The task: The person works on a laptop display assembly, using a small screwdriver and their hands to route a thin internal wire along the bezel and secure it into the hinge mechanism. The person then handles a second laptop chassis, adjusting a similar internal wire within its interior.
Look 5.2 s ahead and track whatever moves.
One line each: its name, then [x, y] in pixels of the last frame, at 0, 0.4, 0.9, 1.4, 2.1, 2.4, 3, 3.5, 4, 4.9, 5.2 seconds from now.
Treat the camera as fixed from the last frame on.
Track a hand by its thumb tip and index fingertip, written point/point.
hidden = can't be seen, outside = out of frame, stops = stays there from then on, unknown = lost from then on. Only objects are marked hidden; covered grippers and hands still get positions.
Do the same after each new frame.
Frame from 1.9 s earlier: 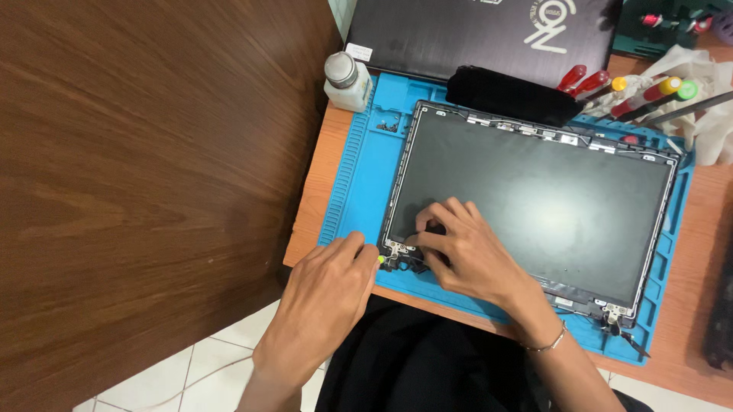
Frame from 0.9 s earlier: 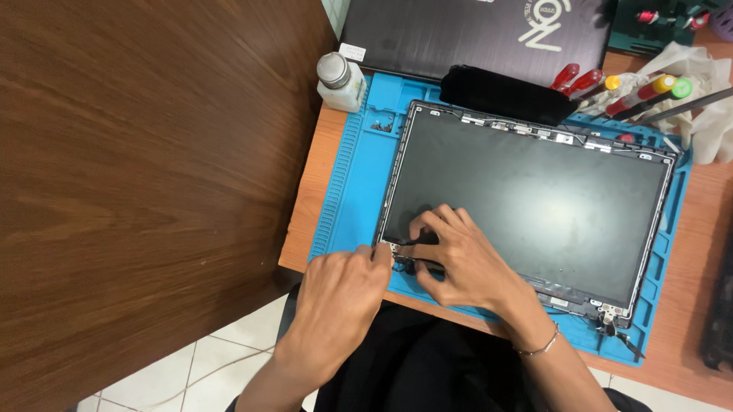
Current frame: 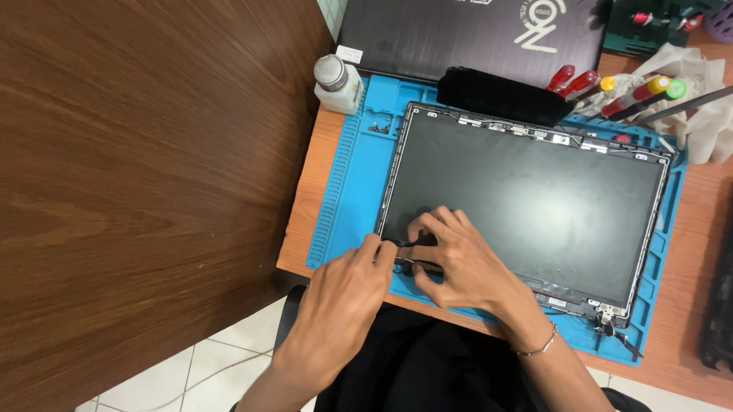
small lime-green screwdriver: hidden hidden hidden hidden hidden hidden hidden hidden hidden [374, 234] [374, 189]
laptop display assembly: [521, 209] [522, 211] [524, 211] [526, 212] [527, 213] [525, 214] [524, 216] [525, 216] [527, 217] [539, 210] [544, 208]
left hand: [365, 280]/[375, 268] [370, 275]/[377, 271] [369, 277]/[380, 267] [372, 280]/[385, 264] [361, 284]/[376, 264] [387, 262]/[367, 266] [361, 289]/[377, 267] [358, 281]/[371, 264] [365, 277]/[370, 265] [369, 244]/[360, 242] [365, 203]/[360, 196]
right hand: [419, 275]/[404, 259] [419, 276]/[412, 263] [420, 275]/[413, 263] [423, 276]/[419, 266] [421, 276]/[402, 259] [422, 276]/[401, 260] [421, 278]/[404, 260] [421, 276]/[404, 260] [421, 278]/[410, 263] [434, 250]/[420, 222] [433, 212]/[424, 178]

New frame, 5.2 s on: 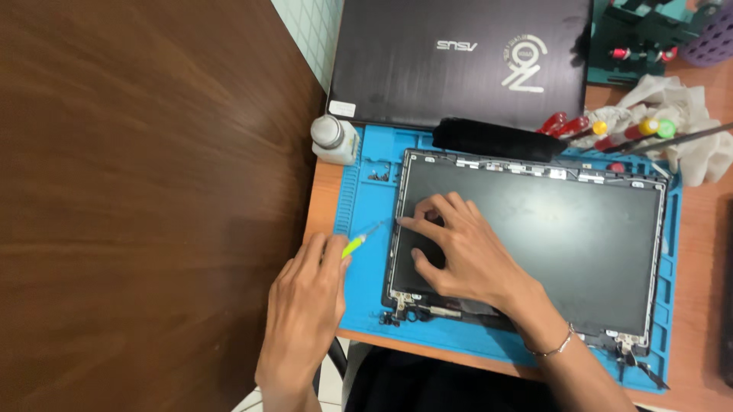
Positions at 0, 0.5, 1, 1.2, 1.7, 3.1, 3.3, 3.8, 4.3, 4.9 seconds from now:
small lime-green screwdriver: [354, 245] [349, 208] [345, 208] [343, 210] [378, 205] [646, 137] [650, 131] [673, 129] [684, 173] [718, 195]
laptop display assembly: [525, 245] [524, 242] [525, 239] [528, 237] [529, 244] [549, 251] [550, 246] [543, 242] [531, 242] [530, 242]
left hand: [346, 260]/[340, 254] [341, 225]/[339, 204] [335, 227]/[332, 209] [337, 226]/[334, 210] [393, 209]/[377, 198] [654, 150]/[655, 129] [656, 145]/[660, 121] [686, 141]/[685, 126] [684, 147]/[676, 147] [730, 172]/[712, 164]
right hand: [417, 257]/[404, 223] [400, 223]/[376, 180] [399, 214]/[380, 175] [402, 210]/[386, 173] [440, 224]/[430, 187] [618, 216]/[628, 178] [623, 209]/[634, 175] [684, 218]/[690, 174] [690, 211]/[688, 181] [684, 208]/[691, 192]

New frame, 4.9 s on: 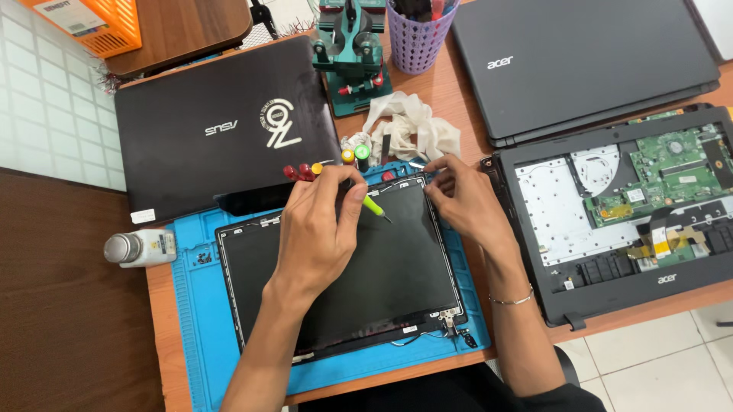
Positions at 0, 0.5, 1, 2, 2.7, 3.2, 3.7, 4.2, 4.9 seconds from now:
small lime-green screwdriver: [370, 203] [410, 185] [420, 177] hidden hidden hidden hidden hidden hidden
left hand: [363, 186]/[356, 183] [412, 172]/[402, 164] [425, 164]/[415, 156] [432, 175]/[425, 169] [432, 177]/[430, 170] [423, 181]/[414, 179] [419, 185]/[418, 182] [432, 192]/[442, 175] [426, 186]/[431, 177]
right hand: [427, 186]/[429, 170] [430, 198]/[429, 184] [431, 200]/[433, 186] [434, 199]/[431, 189] [430, 199]/[435, 193] [432, 200]/[435, 190] [432, 201]/[434, 190] [429, 203]/[441, 200] [431, 200]/[440, 197]

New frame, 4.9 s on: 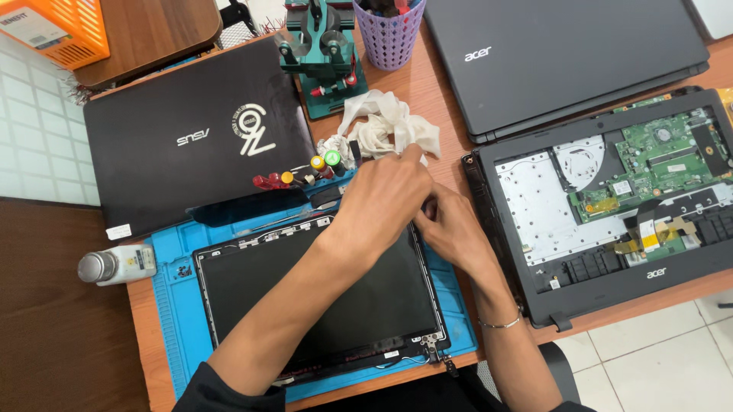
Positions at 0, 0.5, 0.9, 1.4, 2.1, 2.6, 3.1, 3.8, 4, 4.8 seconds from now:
left hand: [402, 192]/[406, 183] [401, 192]/[403, 182] [396, 195]/[398, 186] [397, 198]/[403, 176] [395, 201]/[404, 177] [394, 191]/[395, 184] [393, 203]/[401, 182] [386, 193]/[386, 187] [384, 202]/[394, 184] [379, 199]/[383, 190]

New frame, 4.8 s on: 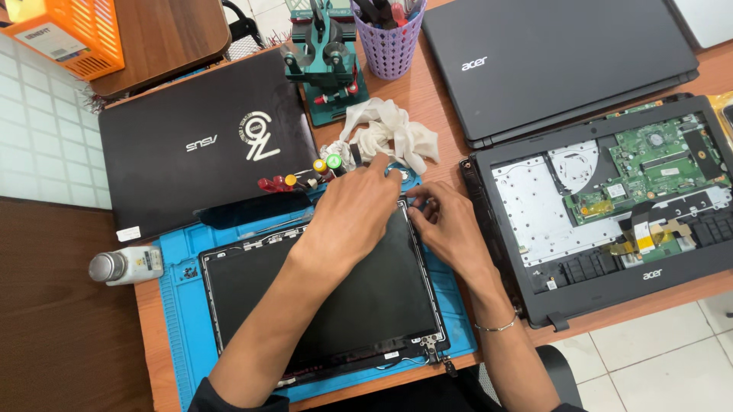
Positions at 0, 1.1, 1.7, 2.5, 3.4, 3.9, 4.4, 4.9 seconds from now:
small lime-green screwdriver: hidden [327, 234] [135, 337] [128, 341] [128, 348] [133, 350] [124, 350] [200, 322]
laptop display assembly: [323, 294] [323, 307] [309, 315] [305, 309] [308, 313] [321, 309] [310, 314] [305, 322]
left hand: [376, 202]/[380, 192] [325, 237]/[316, 231] [136, 345]/[128, 340] [125, 350]/[119, 348] [125, 356]/[120, 351] [130, 358]/[125, 354] [122, 358]/[114, 358] [203, 328]/[195, 319]
right hand: [411, 211]/[410, 194] [380, 239]/[378, 217] [251, 315]/[242, 284] [202, 317]/[177, 299] [199, 316]/[174, 296] [208, 314]/[181, 302] [207, 312]/[183, 289] [303, 305]/[302, 283]

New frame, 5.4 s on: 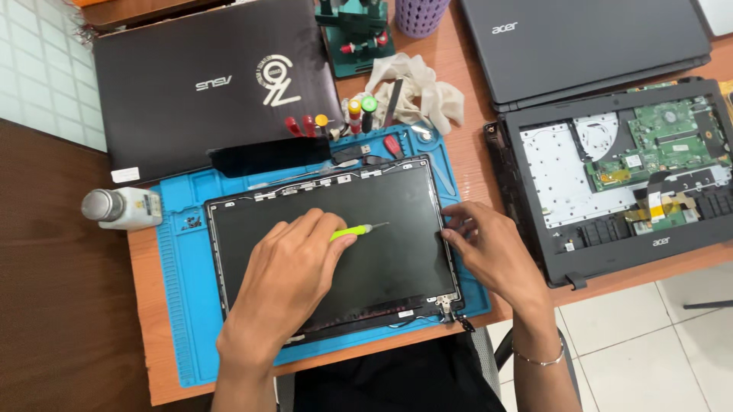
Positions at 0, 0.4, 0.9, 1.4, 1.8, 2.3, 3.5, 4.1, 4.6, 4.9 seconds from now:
small lime-green screwdriver: [349, 232] [223, 256] [214, 270] [208, 260] [281, 258] [414, 297] [442, 299] hidden hidden hidden
left hand: [352, 240]/[337, 239] [196, 267]/[209, 258] [195, 282]/[210, 270] [191, 270]/[217, 272] [261, 261]/[267, 263] [413, 302]/[396, 302] [424, 320]/[448, 295] [447, 309]/[460, 294] [443, 304]/[454, 288] [432, 314]/[453, 292]
right hand: [444, 232]/[445, 213] [439, 241]/[440, 215] [446, 238]/[443, 212] [451, 231]/[448, 206] [451, 236]/[450, 208] [449, 294]/[445, 278] [457, 309]/[451, 289] stops

